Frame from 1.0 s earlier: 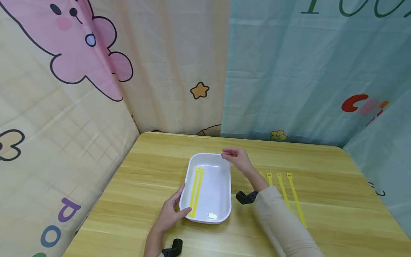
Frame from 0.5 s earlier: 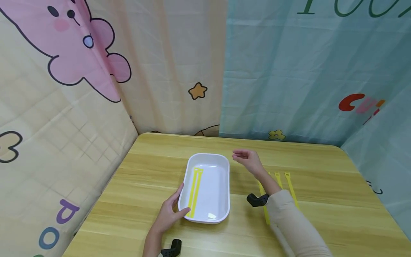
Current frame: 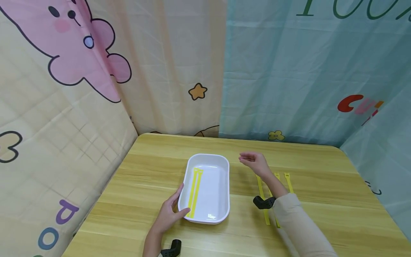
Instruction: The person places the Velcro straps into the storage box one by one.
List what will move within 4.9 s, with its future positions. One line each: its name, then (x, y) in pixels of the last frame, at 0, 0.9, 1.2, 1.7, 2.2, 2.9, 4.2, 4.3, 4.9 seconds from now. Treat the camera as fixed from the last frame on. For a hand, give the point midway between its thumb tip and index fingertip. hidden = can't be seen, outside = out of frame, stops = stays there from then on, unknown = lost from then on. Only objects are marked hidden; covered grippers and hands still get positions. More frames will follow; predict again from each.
yellow Velcro strap: (262, 196) (262, 196) (262, 196) (262, 196) (262, 198) (261, 198) (259, 196) (259, 195) (260, 187)
right hand: (239, 158) (253, 165) (256, 169) (257, 174) (256, 175) (255, 176) (257, 174) (258, 172) (261, 164)

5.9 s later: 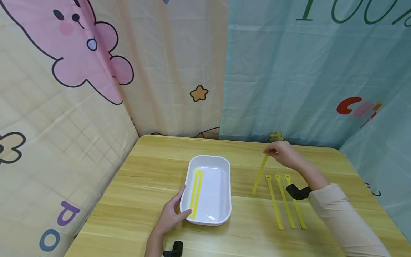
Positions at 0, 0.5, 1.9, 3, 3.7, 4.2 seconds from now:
yellow Velcro strap: (260, 173) (260, 163) (237, 156) (216, 185) (210, 193) (205, 193)
right hand: (265, 155) (268, 149) (249, 142) (224, 169) (216, 175) (211, 172)

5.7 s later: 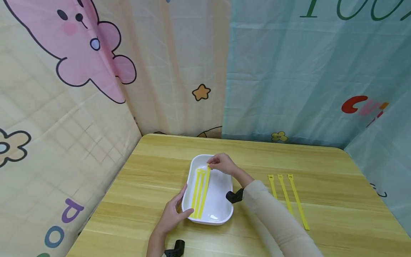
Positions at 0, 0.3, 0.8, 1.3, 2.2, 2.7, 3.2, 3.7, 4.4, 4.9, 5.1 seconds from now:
right hand: (206, 166) (206, 167) (207, 169) (207, 169) (210, 163) (220, 159) (230, 158) (245, 155) (260, 161) (266, 169) (268, 172)

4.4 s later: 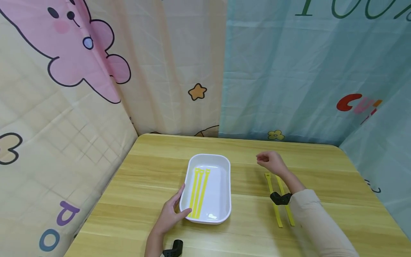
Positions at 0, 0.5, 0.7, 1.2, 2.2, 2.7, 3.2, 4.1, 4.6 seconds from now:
yellow Velcro strap: (274, 200) (274, 200) (274, 200) (274, 200) (270, 197) (271, 192) (273, 189) (271, 184) (273, 184)
right hand: (257, 160) (263, 168) (265, 171) (266, 175) (266, 173) (269, 167) (271, 163) (275, 158) (277, 156)

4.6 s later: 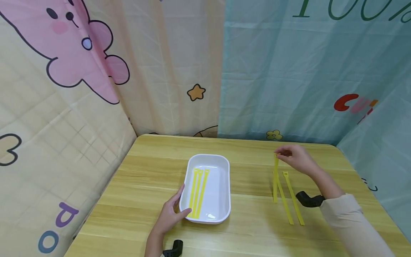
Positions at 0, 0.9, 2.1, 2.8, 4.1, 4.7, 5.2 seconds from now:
yellow Velcro strap: (275, 178) (266, 171) (236, 164) (218, 180) (209, 193) stops
right hand: (276, 155) (268, 151) (242, 143) (222, 160) (212, 172) (210, 169) (210, 166)

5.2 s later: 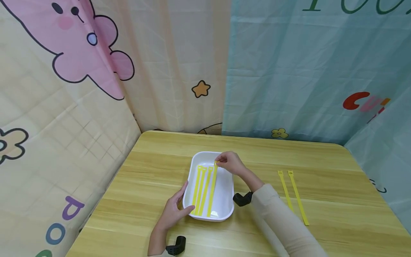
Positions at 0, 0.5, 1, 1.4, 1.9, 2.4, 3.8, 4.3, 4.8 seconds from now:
right hand: (214, 164) (213, 166) (214, 166) (213, 166) (214, 165) (214, 163) (243, 155) (256, 158) (269, 161)

